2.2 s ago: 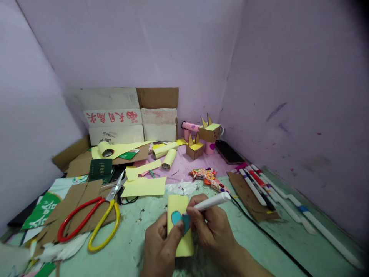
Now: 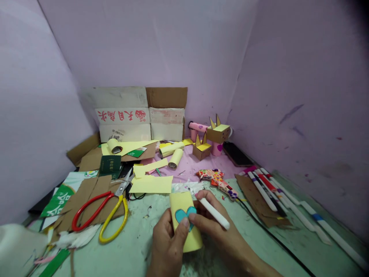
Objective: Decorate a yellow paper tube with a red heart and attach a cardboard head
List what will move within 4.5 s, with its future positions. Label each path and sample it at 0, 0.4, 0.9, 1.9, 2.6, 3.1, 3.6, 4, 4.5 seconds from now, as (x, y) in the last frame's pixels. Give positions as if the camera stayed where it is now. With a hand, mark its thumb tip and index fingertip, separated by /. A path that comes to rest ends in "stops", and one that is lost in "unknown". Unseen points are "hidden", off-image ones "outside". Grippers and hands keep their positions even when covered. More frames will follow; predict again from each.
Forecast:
yellow paper tube: (186, 222) (190, 224) (189, 237) stops
blue paper heart template: (186, 218) (191, 219) (188, 234) (192, 230) (192, 229) (192, 230) (192, 231) stops
white marker with pink tip: (213, 212) (218, 211) (212, 216) (223, 254) (220, 255) (222, 255) (223, 258) (229, 257) (234, 256)
left hand: (192, 215)/(189, 211) (199, 220)/(194, 205) (188, 229)/(184, 216) (191, 229)/(185, 220) stops
right hand: (190, 215)/(198, 201) (196, 218)/(205, 203) (191, 229)/(198, 208) (195, 243)/(194, 247) (190, 245)/(192, 247) (191, 245)/(194, 251) (193, 247)/(195, 254) (197, 246)/(200, 253) (200, 245)/(205, 255)

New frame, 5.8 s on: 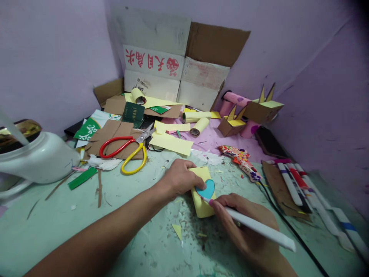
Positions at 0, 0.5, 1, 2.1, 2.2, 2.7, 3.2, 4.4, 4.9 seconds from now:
yellow paper tube: (203, 192) (203, 192) (205, 193) (208, 195) (209, 195) (212, 193) (212, 194) (207, 195) (206, 197)
blue paper heart template: (206, 190) (206, 190) (207, 191) (212, 196) (211, 196) (210, 196) (216, 198) (205, 194) (206, 196)
white marker with pink tip: (248, 222) (262, 215) (275, 197) (270, 204) (268, 203) (251, 201) (245, 217) (277, 211) (258, 210)
left hand: (205, 188)/(201, 180) (205, 187)/(201, 180) (208, 188)/(203, 178) (215, 193)/(208, 181) (214, 193)/(208, 181) (215, 192)/(204, 177) (224, 197)/(209, 178) (215, 189)/(201, 181) (217, 192)/(203, 184)
right hand: (215, 204)/(214, 210) (225, 199)/(226, 211) (242, 179)/(240, 183) (237, 191)/(234, 195) (237, 191)/(234, 195) (221, 199)/(226, 184) (218, 200)/(229, 195) (244, 199)/(240, 210) (233, 201)/(227, 211)

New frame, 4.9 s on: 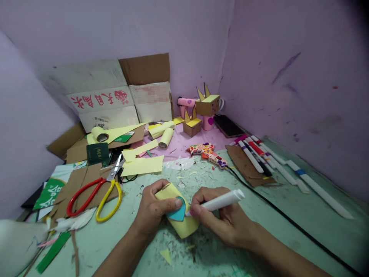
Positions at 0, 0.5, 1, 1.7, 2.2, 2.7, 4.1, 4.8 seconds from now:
yellow paper tube: (178, 211) (178, 212) (181, 217) (181, 218) (182, 220) (183, 222) (182, 220) (175, 209)
blue paper heart template: (177, 210) (178, 212) (180, 217) (179, 219) (181, 221) (181, 223) (180, 221) (175, 207)
white marker with pink tip: (216, 204) (218, 200) (226, 196) (224, 199) (224, 197) (225, 201) (228, 199) (219, 200)
left hand: (184, 202)/(174, 198) (184, 204)/(174, 199) (187, 207)/(177, 201) (185, 210)/(177, 202) (186, 213)/(177, 204) (187, 216)/(179, 207) (185, 214)/(179, 204) (181, 198)/(171, 194)
right hand: (193, 207)/(194, 217) (196, 202)/(197, 213) (202, 194)/(200, 204) (202, 203)/(202, 213) (202, 200)/(203, 212) (200, 200)/(200, 211) (204, 200)/(205, 212) (194, 200)/(194, 211)

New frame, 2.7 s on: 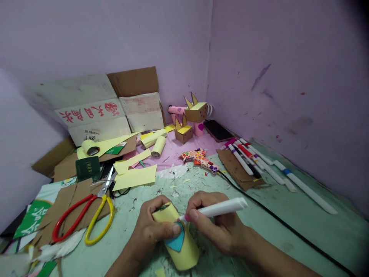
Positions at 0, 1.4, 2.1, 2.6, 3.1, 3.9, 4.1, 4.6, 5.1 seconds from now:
yellow paper tube: (176, 236) (175, 234) (169, 222) (168, 224) (168, 223) (165, 221) (164, 222) (170, 222) (178, 200)
blue paper heart template: (175, 238) (173, 235) (169, 220) (168, 222) (169, 221) (165, 220) (163, 220) (163, 215) (153, 207)
white marker with pink tip: (214, 210) (218, 208) (211, 210) (206, 214) (202, 219) (220, 194) (190, 208) (191, 208) (202, 196)
left hand: (180, 229)/(173, 219) (178, 228)/(172, 216) (174, 210)/(164, 207) (174, 212)/(164, 209) (174, 212)/(164, 208) (170, 212)/(162, 204) (167, 212)/(159, 198) (154, 201)/(153, 192) (162, 200)/(155, 190)
right hand: (191, 211)/(191, 223) (195, 211)/(197, 224) (186, 212)/(187, 223) (184, 215)/(186, 229) (182, 223)/(186, 236) (194, 187)/(189, 190) (176, 219)/(176, 198) (179, 224)/(167, 211) (183, 207)/(183, 189)

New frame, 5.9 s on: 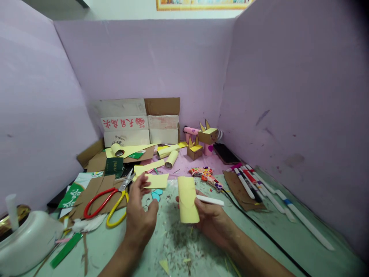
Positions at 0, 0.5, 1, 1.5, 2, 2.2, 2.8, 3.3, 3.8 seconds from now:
yellow paper tube: (188, 200) (181, 205) (181, 207) (183, 207) stops
white marker with pink tip: (208, 200) (205, 209) (225, 206) (221, 205) stops
left hand: (158, 196)/(146, 174) (193, 224)/(187, 205) (193, 222)/(186, 213) (194, 226)/(188, 212) stops
right hand: (194, 199)/(187, 194) (185, 215)/(193, 200) (210, 192)/(199, 192) (201, 197)/(200, 205) (201, 199)/(201, 208) stops

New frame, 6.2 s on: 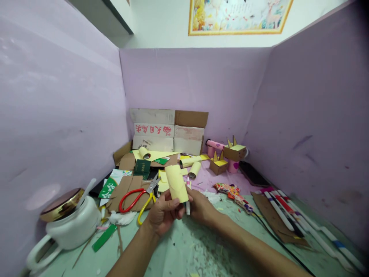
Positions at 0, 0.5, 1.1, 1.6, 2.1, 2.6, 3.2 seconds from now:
yellow paper tube: (176, 184) (188, 190) (201, 204) (209, 214) (211, 216) stops
blue paper heart template: (236, 211) (261, 215) (316, 224) (315, 229) stops
white marker with pink tip: (269, 211) (276, 212) (327, 223) (271, 224) (261, 245) (258, 245) (262, 246)
left hand: (182, 200)/(186, 195) (192, 209)/(192, 199) (210, 222)/(205, 212) (223, 233)/(215, 226) (226, 236)/(218, 229) stops

